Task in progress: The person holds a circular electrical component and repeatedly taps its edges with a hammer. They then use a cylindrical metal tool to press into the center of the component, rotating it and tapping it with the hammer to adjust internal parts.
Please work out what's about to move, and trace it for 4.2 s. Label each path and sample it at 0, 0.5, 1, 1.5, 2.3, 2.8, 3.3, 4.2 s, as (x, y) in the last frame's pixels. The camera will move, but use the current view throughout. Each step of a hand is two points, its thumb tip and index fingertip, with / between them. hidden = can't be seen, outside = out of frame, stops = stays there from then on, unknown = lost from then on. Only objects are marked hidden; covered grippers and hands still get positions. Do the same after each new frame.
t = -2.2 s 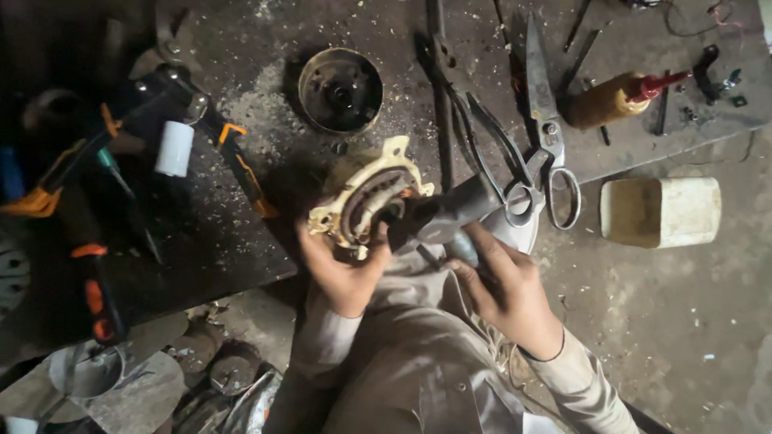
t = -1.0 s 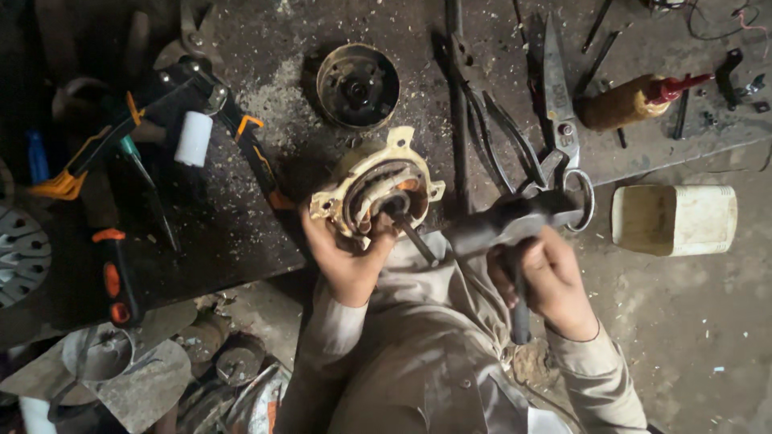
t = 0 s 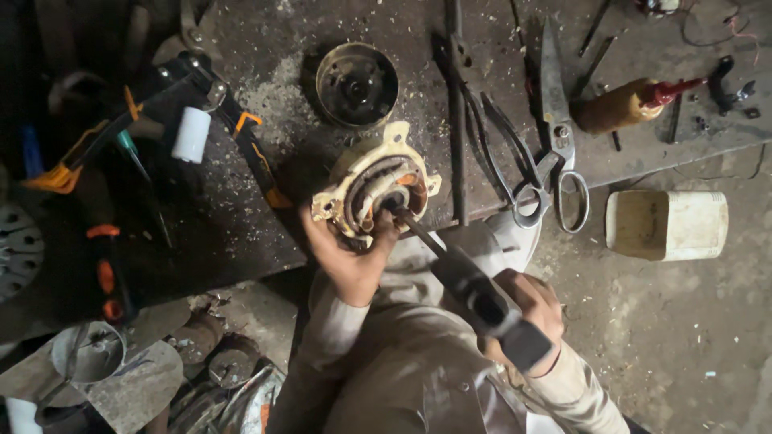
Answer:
cream electric motor with shaft and wires: (376, 187) (380, 194) (396, 198) (405, 190) (398, 193) (390, 188) (383, 192) (382, 184)
metal hammer: (492, 309) (544, 287) (505, 295) (546, 318) (521, 297) (512, 319) (497, 306) (490, 262)
left hand: (390, 219)/(333, 189) (394, 223)/(343, 189) (411, 221)/(363, 177) (411, 221)/(374, 176) (404, 213)/(382, 189) (394, 210)/(375, 187) (388, 207)/(368, 180) (378, 195)/(365, 169)
right hand: (480, 322)/(490, 287) (545, 321)/(544, 280) (494, 308)/(499, 289) (526, 330)/(548, 304) (509, 321)/(513, 321) (491, 329)/(497, 309) (484, 326)/(514, 285) (484, 279)/(494, 267)

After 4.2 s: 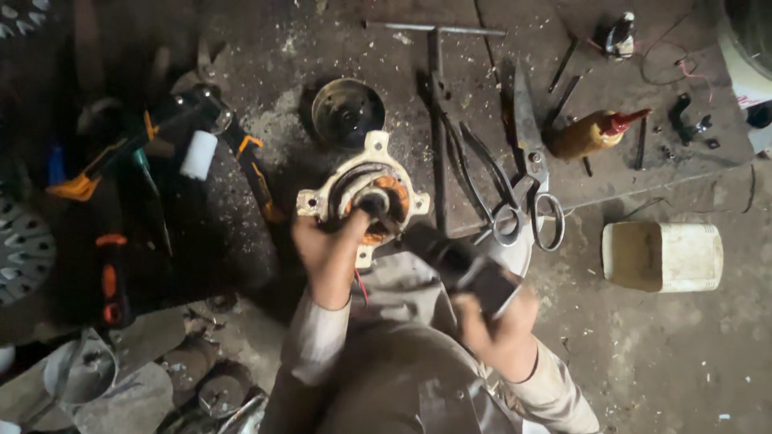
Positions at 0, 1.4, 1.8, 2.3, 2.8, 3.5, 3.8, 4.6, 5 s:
cream electric motor with shaft and wires: (365, 199) (355, 203) (348, 215) (350, 223) (360, 217) (357, 219) (355, 219) (346, 206) (345, 218)
metal hammer: (466, 272) (490, 141) stops
left hand: (362, 209)/(350, 185) (340, 221)/(322, 178) (348, 209)/(360, 187) (350, 212)/(356, 184) (360, 195)/(372, 177) (348, 207)/(364, 192) (356, 207)/(357, 197) (367, 218)/(372, 191) (344, 197)/(355, 185)
right hand: (459, 288)/(468, 275) (480, 133)/(494, 132) (386, 233)/(399, 213) (382, 236)/(392, 206) (375, 248)/(401, 215) (366, 254)/(393, 218) (373, 257)/(392, 222) (387, 248)/(402, 216) (476, 169)/(507, 147)

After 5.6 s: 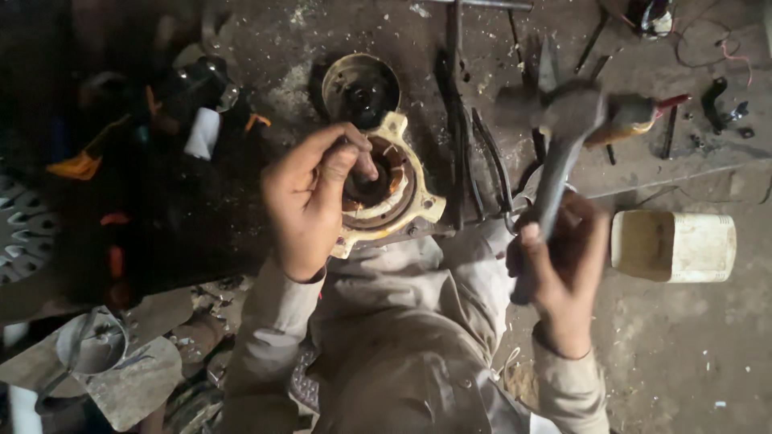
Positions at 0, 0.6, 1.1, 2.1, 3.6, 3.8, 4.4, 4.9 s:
cream electric motor with shaft and wires: (378, 184) (381, 193) (381, 183) (415, 199) (343, 235) (379, 273) (409, 236) (458, 201)
metal hammer: (558, 163) (549, 250) (545, 256) (474, 176) (486, 149) stops
left hand: (347, 145)/(362, 140) (285, 141)/(309, 135) (307, 153)/(328, 129) (362, 190)/(387, 150) (289, 241)/(309, 187) (324, 290)/(345, 224) (337, 243)/(384, 213) (403, 317)/(361, 265)
right hand: (533, 228)/(554, 208) (502, 277)/(527, 264) (489, 273)/(524, 259) (442, 215)/(467, 162) (397, 258)/(370, 176) (442, 304)/(404, 213) (442, 167)/(388, 157) (516, 161)/(456, 148)

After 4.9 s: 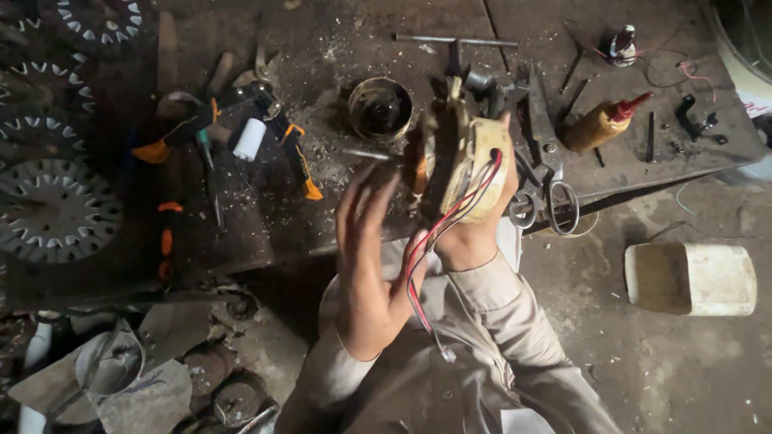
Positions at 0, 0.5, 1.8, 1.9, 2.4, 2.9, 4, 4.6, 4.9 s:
cream electric motor with shaft and wires: (464, 165) (399, 174) (345, 171) (344, 181) (321, 170) (291, 169) (302, 164) (336, 194) (336, 188)
metal hammer: (495, 102) (495, 102) (512, 130) (572, 126) (516, 131) (449, 140) (439, 197) (447, 151) (439, 137)
left hand: (419, 237)/(385, 176) (395, 184)/(380, 149) (359, 209)/(308, 183) (366, 219)/(299, 182) (355, 217)/(277, 173) (307, 209)/(257, 174) (322, 208)/(277, 176) (376, 239)/(296, 193) (384, 231)/(292, 191)
right hand: (512, 128)/(460, 117) (445, 149)/(439, 130) (526, 197)/(542, 127) (524, 206)/(531, 144) (471, 191)/(488, 134) (458, 180)/(470, 142) (437, 221)/(449, 215) (445, 151)/(454, 141) (438, 149)/(448, 130)

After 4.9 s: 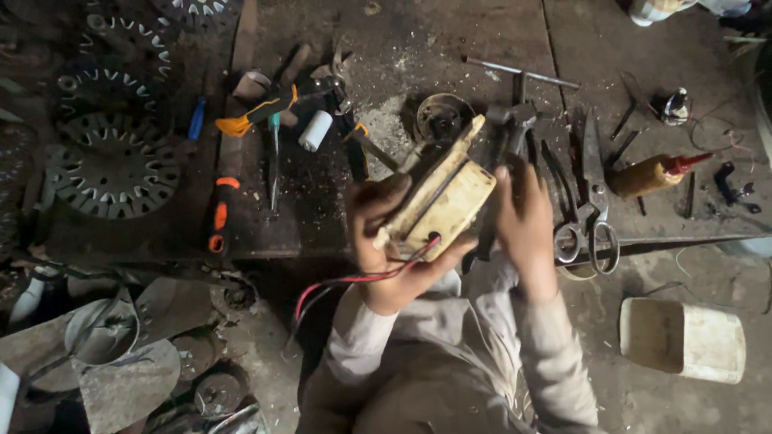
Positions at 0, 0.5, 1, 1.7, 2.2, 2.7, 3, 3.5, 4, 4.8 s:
cream electric motor with shaft and wires: (437, 195) (522, 221) (545, 249) (517, 243) (517, 251) (526, 271) (534, 264) (494, 232) (494, 214) (513, 228)
left hand: (470, 245)/(399, 191) (487, 315)/(485, 233) (549, 351)/(544, 225) (435, 298)/(479, 213) (511, 248)/(518, 239) (531, 286)/(537, 279) (560, 323)/(554, 255) (501, 264)/(480, 218) (459, 225)/(431, 179) (494, 255)/(446, 188)
right hand: (502, 174)/(512, 157) (557, 244)/(532, 169) (574, 272)/(542, 204) (550, 239)/(511, 207) (577, 259)/(515, 218) (576, 280)/(524, 245) (582, 276)/(535, 238) (540, 215)/(499, 196) (547, 220)/(522, 188) (590, 227)/(550, 195)

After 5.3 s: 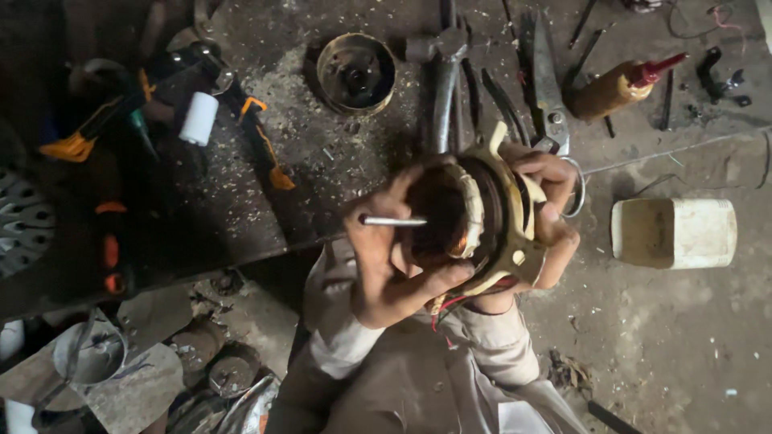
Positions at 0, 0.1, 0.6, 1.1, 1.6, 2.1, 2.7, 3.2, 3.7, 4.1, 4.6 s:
cream electric motor with shaft and wires: (478, 223) (478, 218) (458, 235) (422, 231) (419, 234) (414, 232) (424, 243) (385, 225) (415, 201) (417, 217) (400, 215)
left hand: (465, 270)/(400, 211) (457, 273)/(394, 199) (415, 273)/(352, 156) (360, 237)/(330, 144) (354, 226)/(353, 137) (354, 227)/(346, 137) (370, 246)/(358, 143) (333, 220)/(376, 150) (358, 171)/(365, 159) (410, 274)/(381, 169) (372, 259)/(338, 169)
right hand: (562, 214)/(516, 171) (566, 226)/(524, 169) (438, 302)/(502, 201) (389, 316)/(509, 187) (394, 293)/(481, 216) (390, 300)/(472, 213) (393, 304)/(492, 224) (418, 323)/(466, 182) (504, 141)/(438, 143) (468, 155)/(466, 165) (450, 197)/(440, 116)

